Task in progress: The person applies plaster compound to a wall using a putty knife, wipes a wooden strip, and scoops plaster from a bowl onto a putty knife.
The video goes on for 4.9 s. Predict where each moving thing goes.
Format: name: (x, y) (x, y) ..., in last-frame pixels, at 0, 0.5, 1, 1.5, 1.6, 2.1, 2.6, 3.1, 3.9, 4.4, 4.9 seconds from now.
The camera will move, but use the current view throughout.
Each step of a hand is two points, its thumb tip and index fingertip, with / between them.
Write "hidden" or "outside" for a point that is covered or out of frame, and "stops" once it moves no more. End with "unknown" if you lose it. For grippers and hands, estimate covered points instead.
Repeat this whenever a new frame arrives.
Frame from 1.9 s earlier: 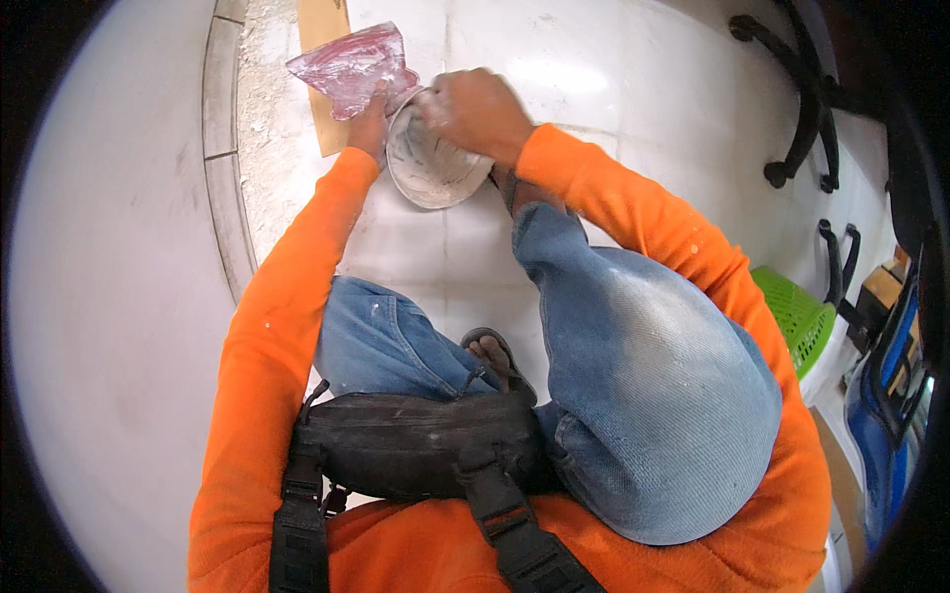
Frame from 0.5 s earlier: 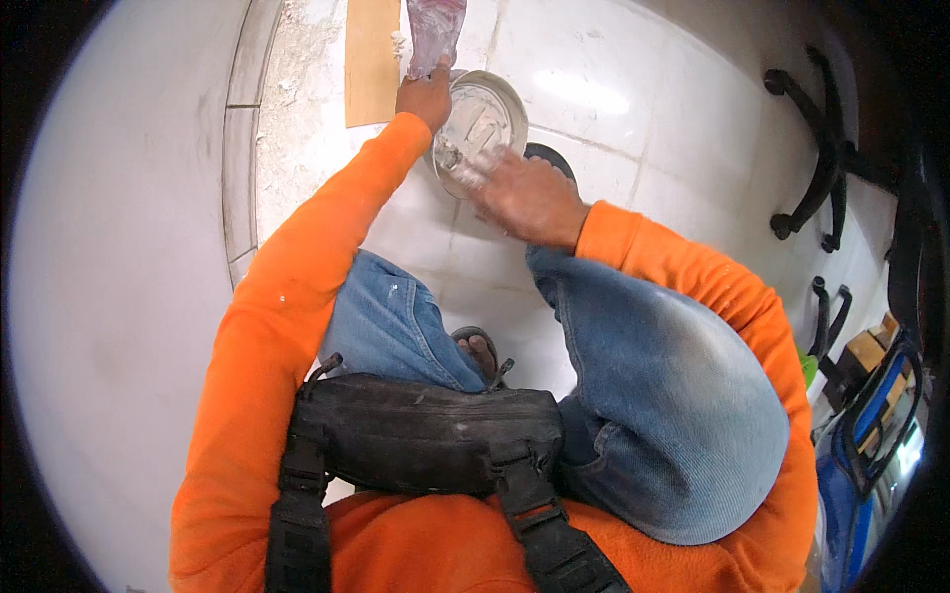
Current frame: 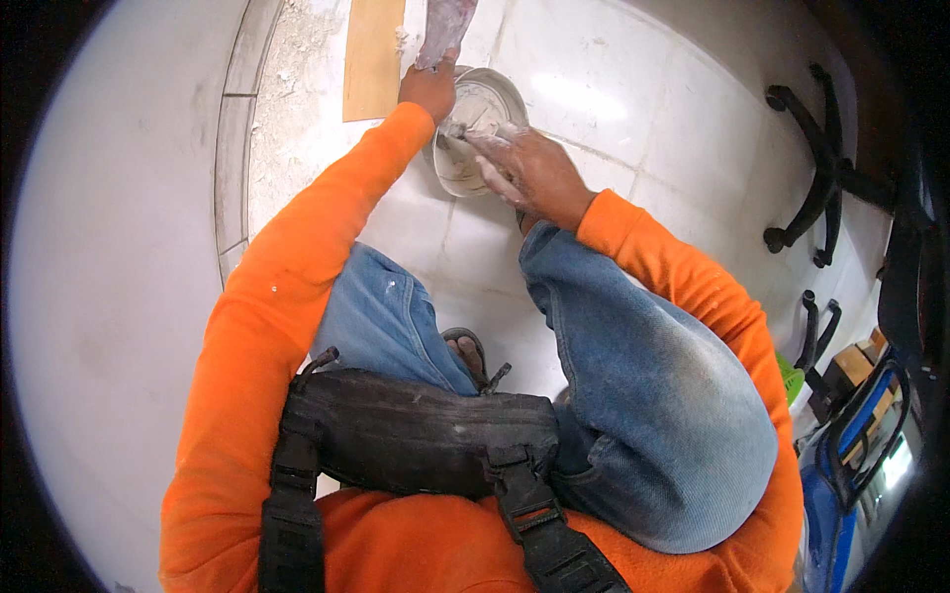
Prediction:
wide red plastic scraper: (447, 24) (468, 22) (465, 25) (466, 26) (465, 27) (431, 11) (428, 37) (419, 56) (398, 18) (434, 60) (467, 60)
narrow metal putty knife: (469, 136) (483, 178) (505, 116) (499, 153) (502, 158) (519, 140) (573, 53) (526, 54) (528, 126) (523, 34) (538, 45)
round bowl of plaster: (479, 130) (483, 131) (482, 130) (467, 141) (462, 140) (438, 134) stops
left hand: (452, 52)/(429, 65) (464, 52)/(442, 60) (468, 60)/(443, 66) (459, 62)/(442, 60) (456, 63)/(442, 59) (448, 47)/(444, 56) (380, 41)/(392, 32) (369, 47)/(402, 31) (341, 26)/(378, 2) (389, 45)/(428, 23) (421, 50)/(456, 37)
right hand: (498, 177)/(482, 145) (499, 184)/(485, 163) (527, 140)/(518, 118) (517, 163)/(514, 153) (519, 162)/(517, 155) (569, 138)/(547, 143) (606, 92)/(581, 62) (565, 86)/(552, 54) (557, 134)/(543, 104) (568, 42)/(526, 64) (567, 35)/(527, 61)

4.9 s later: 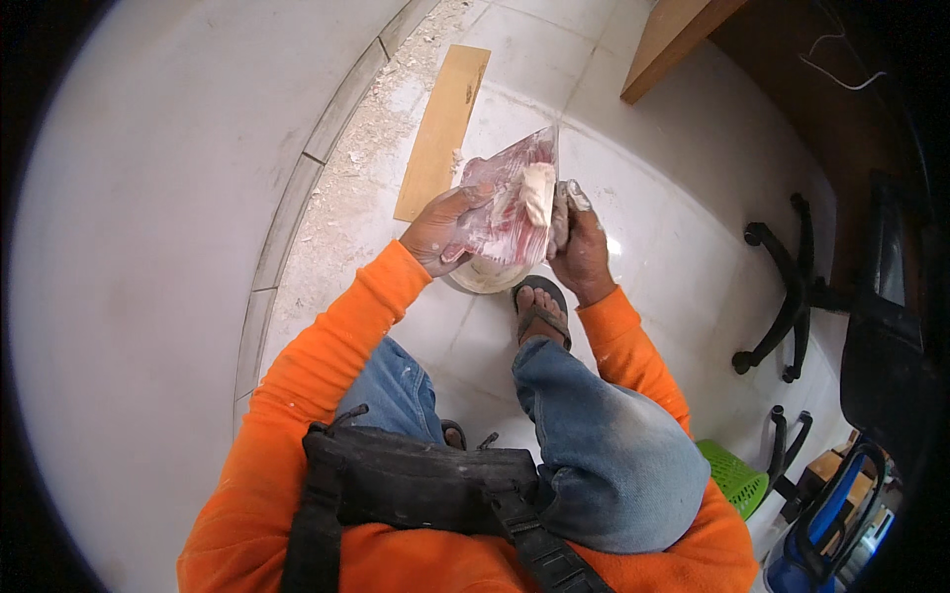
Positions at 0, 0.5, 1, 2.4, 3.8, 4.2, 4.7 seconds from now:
wide red plastic scraper: (509, 202) (474, 151) (488, 184) (492, 192) (482, 193) (498, 197) (497, 195)
narrow metal putty knife: (560, 200) (544, 242) (531, 233) (535, 271) (507, 277) (505, 273) (516, 263)
left hand: (482, 188)/(504, 180) (434, 141)/(451, 167) (449, 161)/(456, 196) (446, 173)/(467, 203) (439, 178)/(467, 193) (453, 180)/(472, 198) (453, 182)/(475, 194)
right hand: (580, 194)/(549, 210) (566, 246)/(567, 246) (541, 263)/(539, 256) (544, 279)/(552, 275) (518, 283)/(520, 284) (506, 285)/(518, 284) (515, 277)/(526, 269)

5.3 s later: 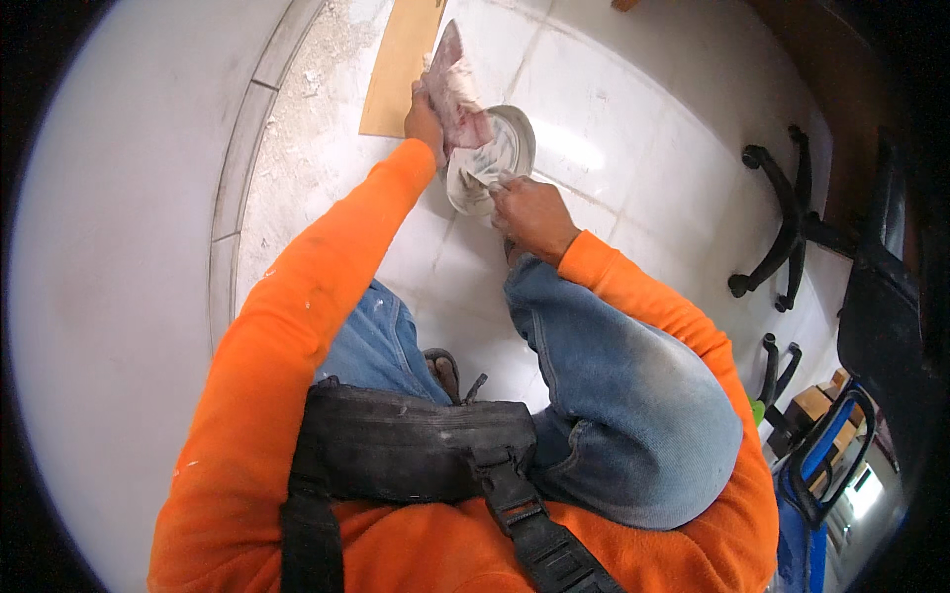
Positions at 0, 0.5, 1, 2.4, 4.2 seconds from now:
wide red plastic scraper: (456, 92) (441, 87) (428, 87) (492, 89) (524, 103)
narrow metal putty knife: (484, 184) (464, 196) (466, 143) (511, 182) (576, 163)
round bowl of plaster: (490, 160) (489, 159) (484, 153) (514, 155) (521, 164)
left hand: (416, 84)/(447, 88) (420, 79)/(454, 98) (413, 78)/(446, 80) (445, 63)/(471, 76) (466, 73)/(484, 101)
right hand: (500, 212)/(505, 204) (482, 229)/(481, 214) (479, 171)/(478, 156) (521, 202)/(519, 192) (583, 177)/(579, 163)

